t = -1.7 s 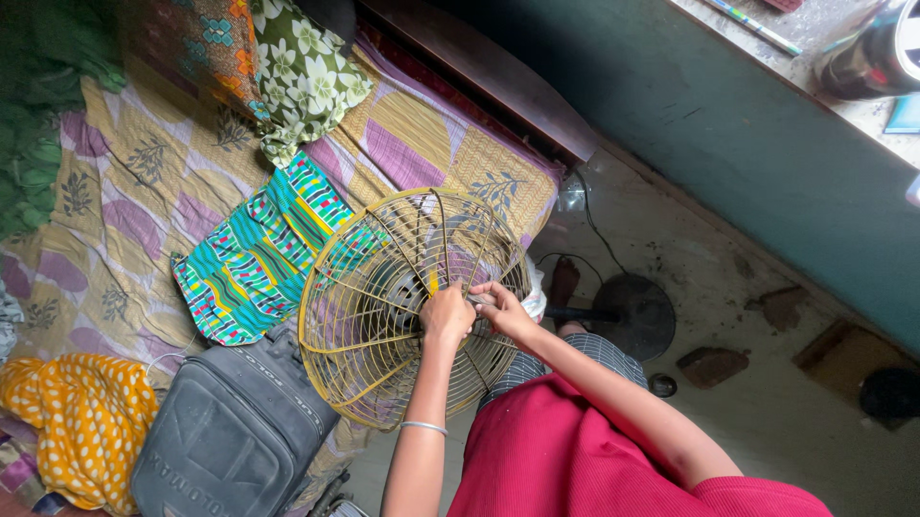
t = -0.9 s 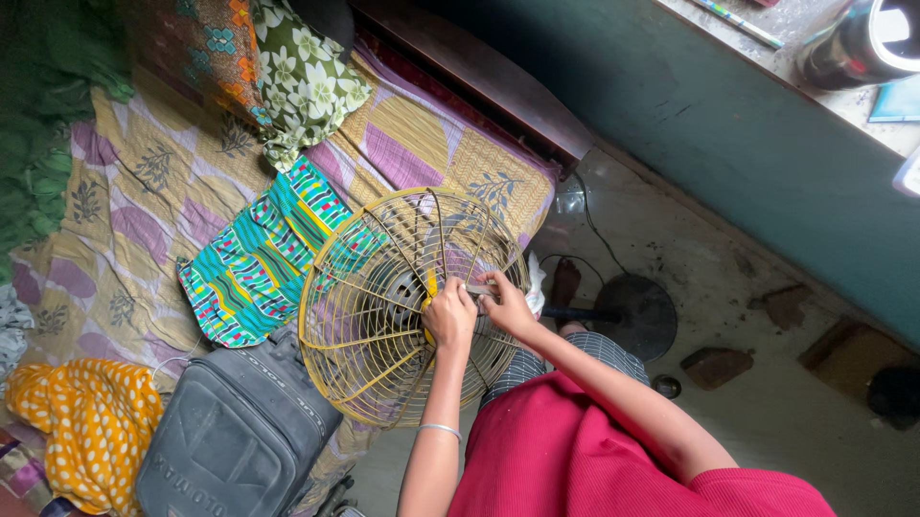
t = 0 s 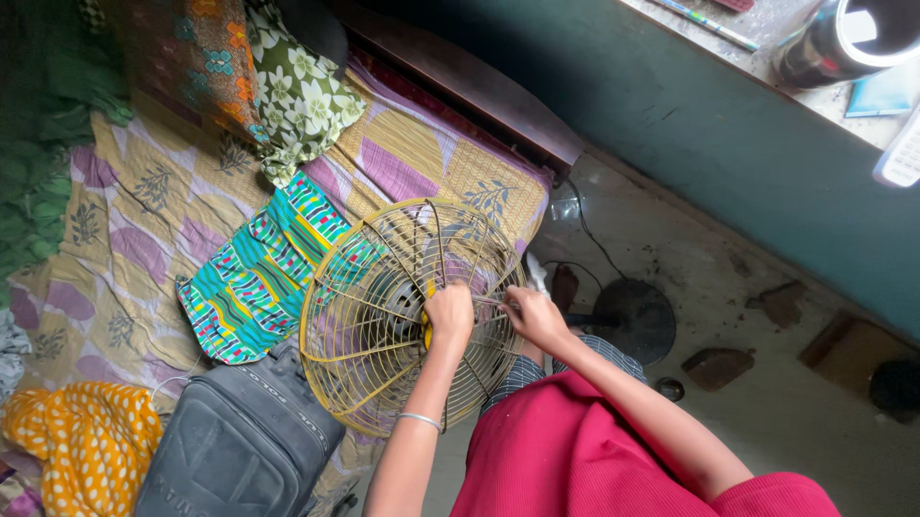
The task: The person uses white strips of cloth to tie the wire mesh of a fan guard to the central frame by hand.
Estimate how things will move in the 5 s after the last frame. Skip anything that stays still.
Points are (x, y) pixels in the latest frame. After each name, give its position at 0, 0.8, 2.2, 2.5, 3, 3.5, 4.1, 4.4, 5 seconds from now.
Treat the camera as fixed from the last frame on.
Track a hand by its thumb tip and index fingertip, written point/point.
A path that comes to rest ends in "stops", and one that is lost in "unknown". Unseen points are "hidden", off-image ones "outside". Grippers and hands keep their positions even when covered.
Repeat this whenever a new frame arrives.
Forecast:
left hand: (458, 290)/(454, 285) (453, 294)/(459, 299) (474, 297)/(467, 291) (471, 292)/(466, 294) (467, 290)/(463, 289) (476, 293)/(463, 289) (468, 284)/(465, 286) (470, 293)/(458, 284) (466, 285)/(463, 291)
right hand: (501, 306)/(509, 301) (481, 291)/(484, 284) (482, 306)/(470, 284) (484, 310)/(470, 288) (481, 304)/(481, 291) (480, 301)/(472, 287) (484, 297)/(476, 285) (484, 316)/(471, 284) (485, 292)/(478, 280)

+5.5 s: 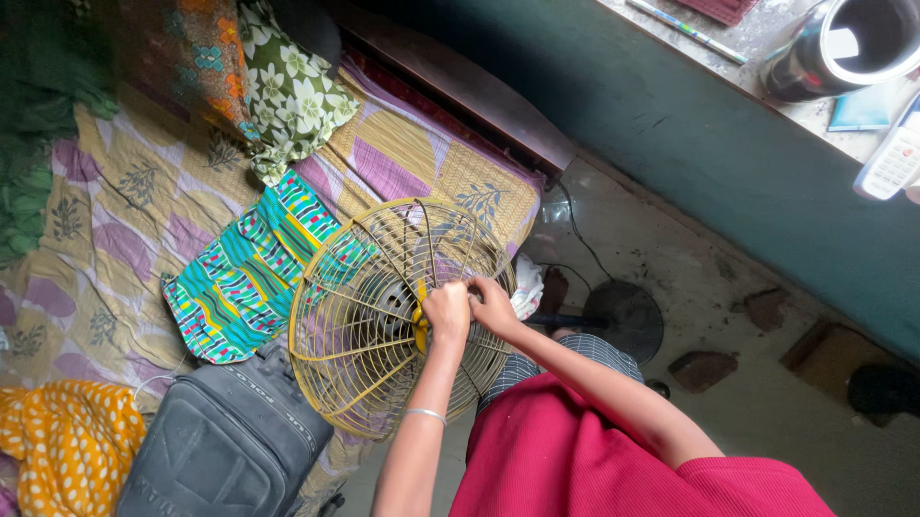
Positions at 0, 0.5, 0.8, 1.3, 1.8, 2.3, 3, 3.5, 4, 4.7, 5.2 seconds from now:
white cloth rag: (526, 286) (518, 287) (518, 284) (521, 282) (524, 281) (527, 270) (531, 281) (523, 268) (534, 272) (522, 275) (536, 277)
left hand: (455, 289)/(453, 293) (440, 286)/(434, 286) (443, 294)/(431, 280) (433, 274)/(430, 270) (469, 286)/(467, 279) (442, 272)/(446, 271) (437, 276)/(436, 276) (444, 273)/(444, 269) (440, 277)/(440, 276) (452, 286)/(447, 274) (454, 284)/(455, 275)
right hand: (469, 294)/(467, 281) (471, 295)/(473, 283) (470, 293)/(471, 283) (466, 290)/(468, 282) (475, 290)/(476, 282) (478, 290)/(483, 285) (479, 284)/(484, 281) (480, 296)/(480, 287) (502, 283)/(505, 281) (481, 292)/(482, 289) (480, 292)/(466, 277)

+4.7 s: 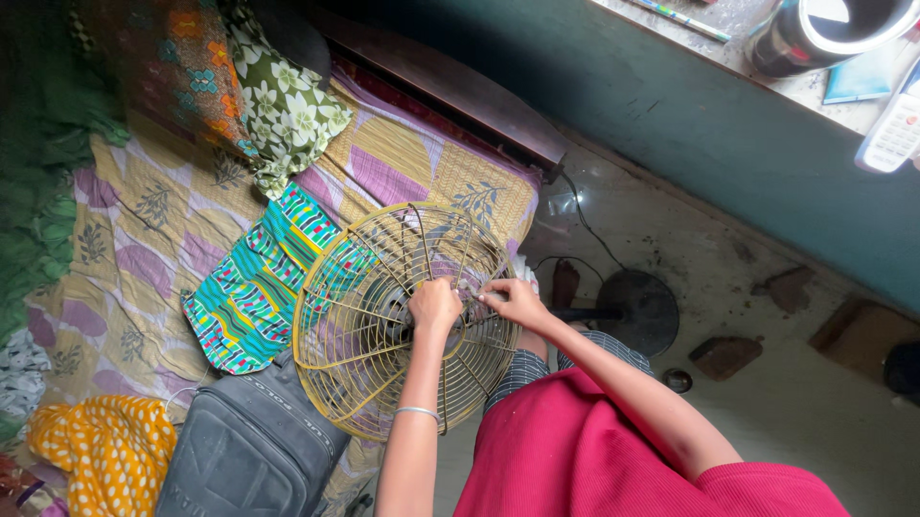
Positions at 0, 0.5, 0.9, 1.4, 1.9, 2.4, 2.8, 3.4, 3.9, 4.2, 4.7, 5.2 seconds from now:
white cloth rag: (523, 277) (537, 279) (528, 279) (533, 277) (524, 282) (533, 279) (527, 278) (542, 266) (535, 254) (545, 273) (627, 311) (527, 362)
left hand: (454, 292)/(450, 280) (455, 290)/(457, 280) (450, 292)/(456, 280) (453, 282)/(451, 279) (446, 278)/(445, 281) (429, 266)/(424, 265) (452, 266)/(447, 266) (456, 262)/(453, 263) (450, 260)/(448, 260) (459, 289)/(451, 274) (538, 315)/(545, 306) (519, 373)/(526, 366)
right hand: (482, 297)/(483, 294) (482, 297)/(467, 282) (469, 309)/(455, 282) (469, 299)/(460, 279) (481, 291)/(471, 280) (479, 288)/(475, 278) (477, 282)/(474, 274) (501, 273)/(506, 272) (488, 282)/(488, 273) (567, 294)/(570, 288) (545, 321)/(550, 322) (550, 387)/(553, 377)

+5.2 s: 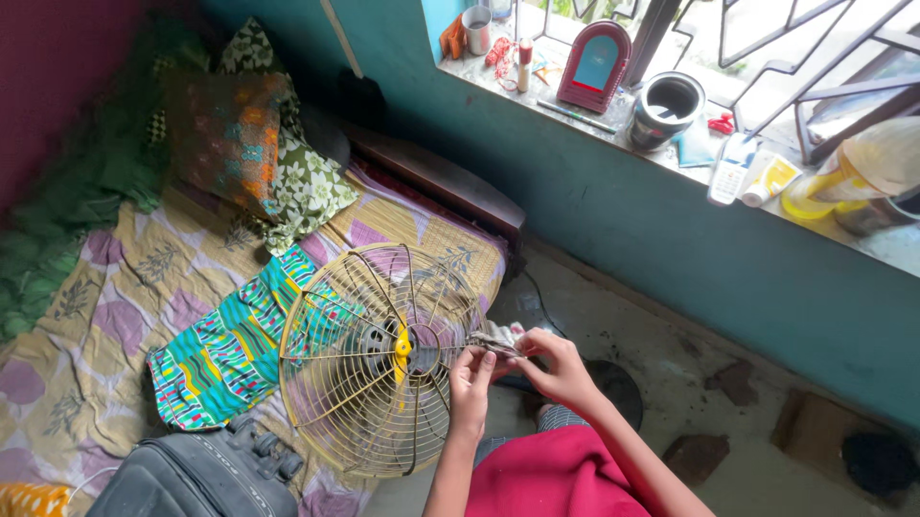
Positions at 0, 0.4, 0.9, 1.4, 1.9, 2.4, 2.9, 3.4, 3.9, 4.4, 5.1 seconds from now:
white cloth rag: (499, 340) (494, 411) (581, 364) (638, 410) (532, 435) (468, 397) (370, 422) (393, 409) (387, 380) (454, 359) (448, 358)
left hand: (492, 353)/(498, 350) (459, 389)/(463, 391) (482, 469)/(478, 447) (535, 462)/(499, 410) (504, 430)/(505, 421) (431, 348)/(437, 352) (323, 372)/(328, 394) (344, 415)/(363, 397) outside (387, 393)/(378, 377) (446, 360)/(430, 332)
right hand: (516, 357)/(519, 349) (520, 399)/(519, 391) (658, 336)/(660, 333) (567, 412)/(568, 407) (563, 400)/(555, 398) (485, 427)/(467, 407) (392, 427)/(381, 406) (387, 416)/(381, 405) (418, 327)/(422, 308) (472, 353)/(503, 319) (448, 301)/(451, 286)

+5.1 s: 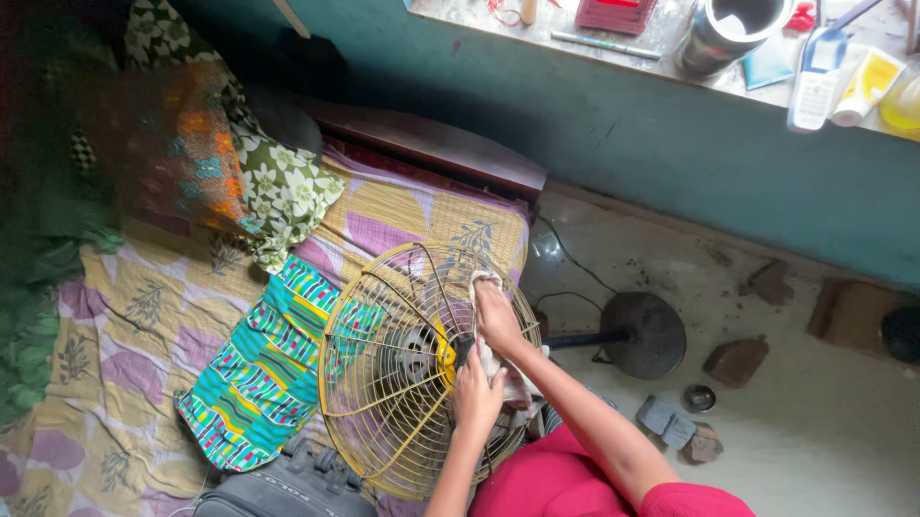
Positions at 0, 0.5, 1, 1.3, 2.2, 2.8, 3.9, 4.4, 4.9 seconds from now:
white cloth rag: (503, 366) (498, 347) (503, 346) (502, 346) (532, 369) (526, 365) (527, 380) (527, 412) (489, 405)
pedestal fan with yellow wire guard: (428, 369) (418, 380) (407, 379) (402, 374) (401, 377) (396, 374) (399, 354) (402, 349) (403, 372)
left hand: (503, 371)/(474, 344) (498, 367)/(473, 336) (502, 359)/(480, 326) (494, 347)/(472, 312) (538, 382)/(526, 354) (528, 378)/(520, 350) (533, 404)/(525, 372) (518, 432)/(512, 402) (475, 452)/(473, 412)
right hand: (481, 301)/(479, 282) (486, 287)/(483, 270) (480, 290)/(487, 282) (472, 279)/(475, 269) (513, 314)/(510, 305) (511, 316)/(515, 304) (523, 329)/(516, 314) (509, 351)/(506, 328) (500, 346)/(496, 331)

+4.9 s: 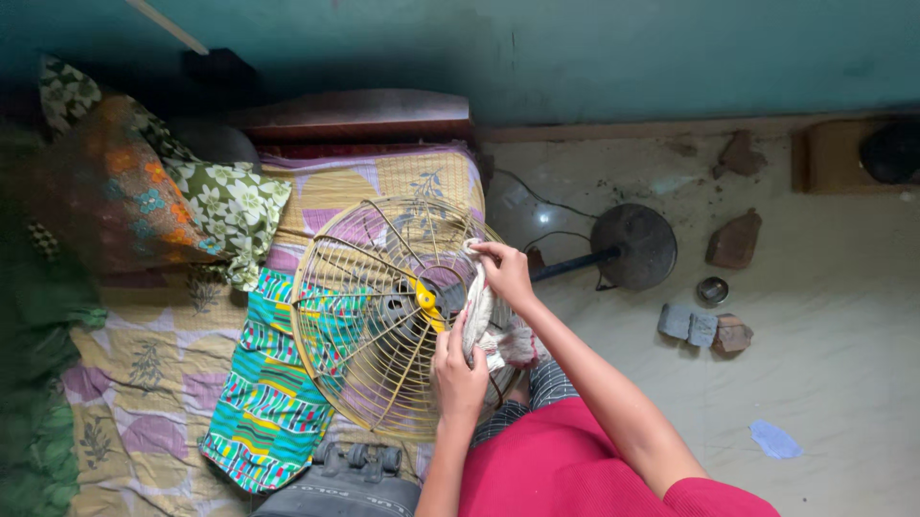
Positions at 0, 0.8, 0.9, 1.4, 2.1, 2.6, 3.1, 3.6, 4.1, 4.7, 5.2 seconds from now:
white cloth rag: (489, 316) (496, 319) (502, 317) (504, 318) (501, 318) (493, 314) (490, 321) (490, 318) (496, 328) (505, 321) (470, 320)
left hand: (478, 349)/(465, 312) (482, 318)/(475, 302) (482, 317)/(477, 299) (480, 309)/(477, 293) (482, 304)/(479, 280) (478, 301)/(475, 280) (475, 308)/(472, 285) (475, 306)/(471, 282) (478, 311)/(473, 287) (487, 316)/(491, 289) (447, 347)/(451, 323)
right hand: (482, 257)/(474, 245) (477, 269)/(474, 255) (489, 266)/(493, 262) (496, 256)/(500, 257) (479, 229)/(478, 220) (468, 234)/(477, 210) (464, 233)/(472, 221) (469, 225)/(473, 218) (479, 226)/(483, 220) (517, 276)/(519, 260) (468, 285)/(467, 277)

